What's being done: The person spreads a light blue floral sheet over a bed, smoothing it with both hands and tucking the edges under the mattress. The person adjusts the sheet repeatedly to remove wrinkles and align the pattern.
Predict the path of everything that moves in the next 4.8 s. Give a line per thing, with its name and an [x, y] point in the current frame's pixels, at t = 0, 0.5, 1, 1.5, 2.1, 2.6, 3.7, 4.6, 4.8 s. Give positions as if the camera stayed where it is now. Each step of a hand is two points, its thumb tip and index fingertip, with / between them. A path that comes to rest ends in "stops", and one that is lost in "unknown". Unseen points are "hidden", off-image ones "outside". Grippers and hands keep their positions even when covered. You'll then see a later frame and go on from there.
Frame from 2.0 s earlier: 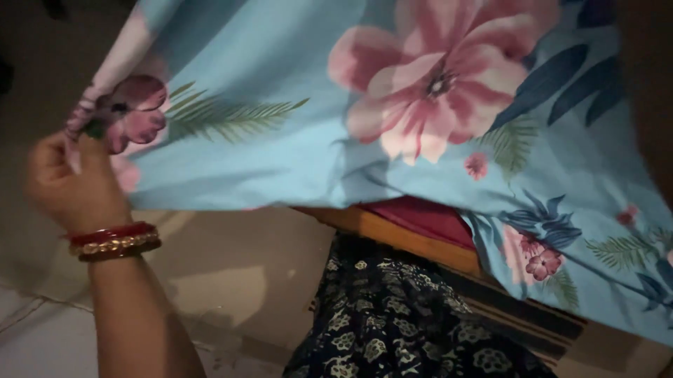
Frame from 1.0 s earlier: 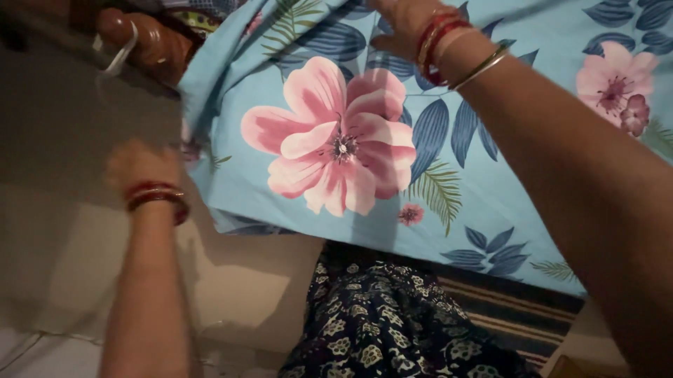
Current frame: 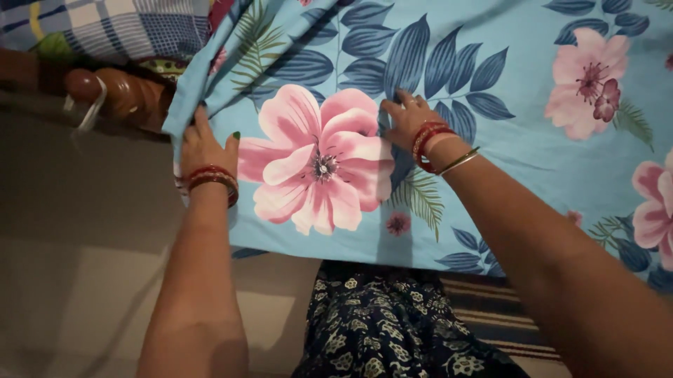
light blue floral bedsheet: [442, 116] [443, 124] [448, 133] [446, 127] [445, 134] [444, 140] [456, 138] [472, 130] [474, 130]
blue plaid bedsheet with red roses: [110, 27] [110, 27] [110, 27] [110, 27] [110, 27] [110, 27] [110, 27] outside outside
left hand: [236, 137]/[196, 108] [249, 120]/[219, 100] [269, 137]/[218, 114] [272, 80]/[255, 73] [308, 145]/[282, 94] [289, 156]/[264, 103] [272, 192]/[242, 143] [188, 95]/[175, 97] [153, 99]/[143, 106]
right hand: [386, 137]/[381, 103] [380, 170]/[377, 121] [379, 178]/[379, 129] [381, 184]/[379, 133] [376, 183]/[374, 131] [352, 184]/[353, 140] [346, 110]/[375, 82] [386, 155]/[413, 131] [387, 158]/[414, 134]

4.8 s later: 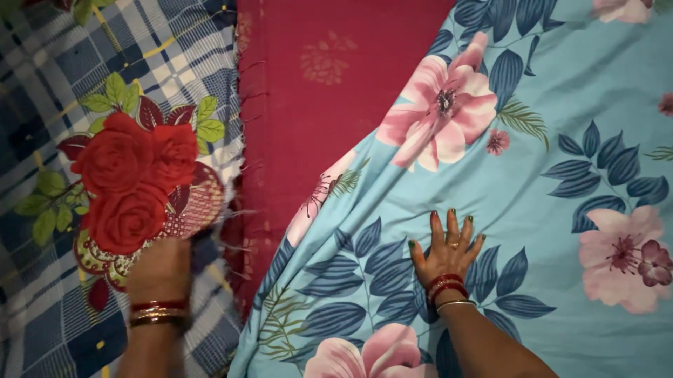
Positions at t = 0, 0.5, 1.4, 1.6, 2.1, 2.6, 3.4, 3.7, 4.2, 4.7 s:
light blue floral bedsheet: [494, 200] [500, 207] [455, 194] [435, 192] [432, 197] [443, 198] [445, 193] [455, 194] [455, 193] [449, 182]
blue plaid bedsheet with red roses: [116, 184] [40, 193] [101, 338] stops
left hand: [187, 246]/[178, 253] [174, 233]/[156, 230] [220, 120]/[217, 122] [145, 110]/[139, 114] [260, 189]/[233, 161] [260, 186]/[232, 164] [216, 196]/[209, 190] [239, 178]/[232, 167] [249, 160]/[239, 158] [270, 215]/[240, 202]
right hand: [413, 243]/[434, 215] [418, 250]/[439, 221] [418, 251]/[439, 222] [417, 253]/[438, 224] [417, 250]/[439, 222] [419, 248]/[440, 220] [421, 243]/[443, 215] [422, 242]/[444, 213] [422, 241]/[445, 211] [425, 231]/[448, 203]

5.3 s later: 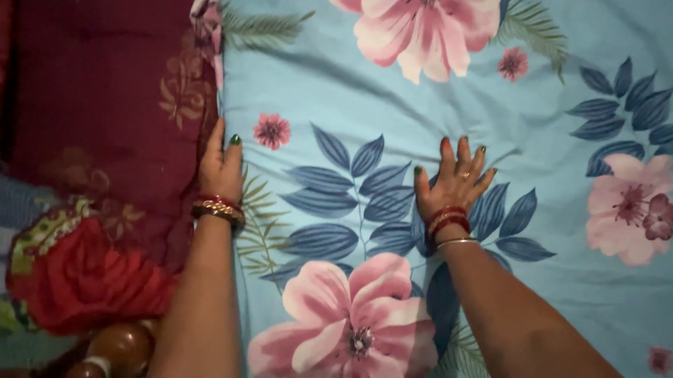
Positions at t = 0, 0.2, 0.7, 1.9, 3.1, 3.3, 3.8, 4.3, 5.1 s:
light blue floral bedsheet: [421, 158] [414, 171] [456, 171] [471, 165] [471, 169] [466, 170] [470, 164] [481, 150] [478, 147]
left hand: [237, 145]/[222, 124] [247, 186]/[227, 160] [241, 183]/[245, 181] [254, 252]/[256, 260] [256, 246]/[263, 259] [254, 254]/[263, 264] [246, 254]/[266, 263] [260, 243]/[280, 238] [272, 229]/[268, 235]
right hand: [419, 170]/[446, 143] [425, 151]/[452, 123] [320, 191]/[316, 156] [305, 221]/[304, 172] [299, 219]/[298, 171] [299, 218]/[298, 169] [313, 263]/[305, 228] [348, 335]/[333, 300] [352, 218]/[351, 197]

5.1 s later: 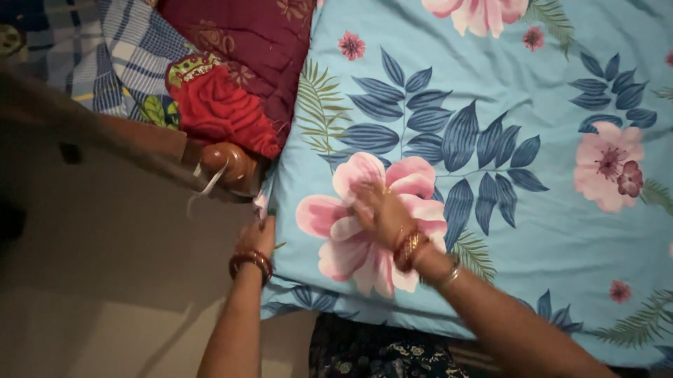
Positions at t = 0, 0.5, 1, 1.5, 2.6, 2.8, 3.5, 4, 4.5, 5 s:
light blue floral bedsheet: [478, 163] [472, 183] [475, 183] [469, 185] [415, 152] [410, 152] [442, 157] [457, 159] [476, 162] [493, 171]
left hand: [272, 212]/[265, 219] [292, 173]/[288, 179] [320, 180]/[292, 177] [363, 154]/[327, 111] [275, 174]/[235, 135] [276, 173]/[236, 134] [288, 224]/[251, 189] [282, 115]/[262, 88] [292, 75]/[269, 63] [301, 108]/[271, 102]
right hand: [354, 208]/[355, 190] [352, 198]/[377, 158] [341, 218]/[365, 179] [324, 227]/[349, 186] [398, 170]/[427, 138] [399, 172]/[427, 139] [403, 219]/[429, 187] [407, 215]/[434, 184] [415, 180]/[441, 154] [420, 218]/[443, 194]

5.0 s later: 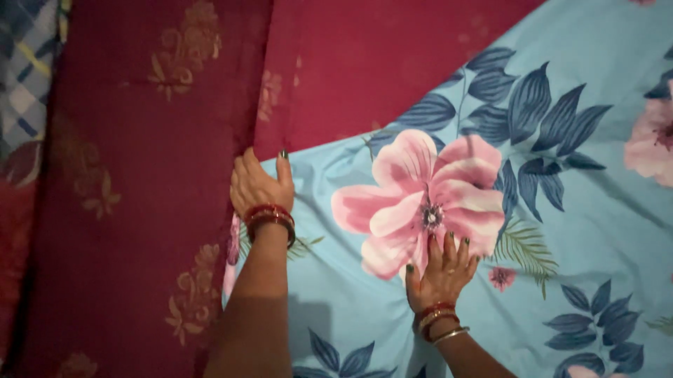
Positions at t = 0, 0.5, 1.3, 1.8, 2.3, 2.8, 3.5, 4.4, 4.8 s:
light blue floral bedsheet: [484, 226] [495, 223] [502, 220] [513, 230] [504, 241] [492, 194] [505, 217] [486, 154] [483, 162]
left hand: [280, 156]/[248, 150] [281, 179]/[252, 172] [289, 196]/[260, 186] [288, 189]/[260, 180] [288, 189]/[262, 180] [288, 196]/[263, 184] [286, 200]/[261, 190] [292, 209]/[267, 195] [295, 211]/[269, 197]
right hand: [409, 262]/[433, 237] [406, 280]/[430, 255] [411, 278]/[431, 249] [465, 128]/[471, 124] [504, 162]/[512, 146] [544, 36]/[558, 9] [490, 74]/[511, 52] [519, 27]/outside [434, 63]/[425, 29]

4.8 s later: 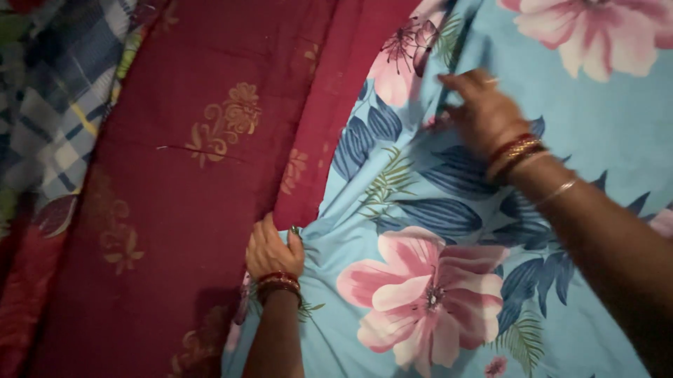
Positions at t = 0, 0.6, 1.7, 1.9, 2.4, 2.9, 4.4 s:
light blue floral bedsheet: [484, 210] [473, 215] [476, 172] [473, 171] [469, 169] [469, 217] [443, 319]
left hand: [293, 231]/[269, 214] [297, 231]/[272, 212] [301, 254]/[277, 231] [300, 261]/[276, 238] [288, 271]/[267, 249] [271, 258]/[249, 242] [214, 240]/[207, 207]
right hand: [447, 109]/[441, 77] [372, 122]/[359, 113] [331, 124]/[320, 106] [327, 134]/[317, 115] [314, 156]/[298, 127] [328, 246]/[328, 214] [235, 367]/[244, 315]

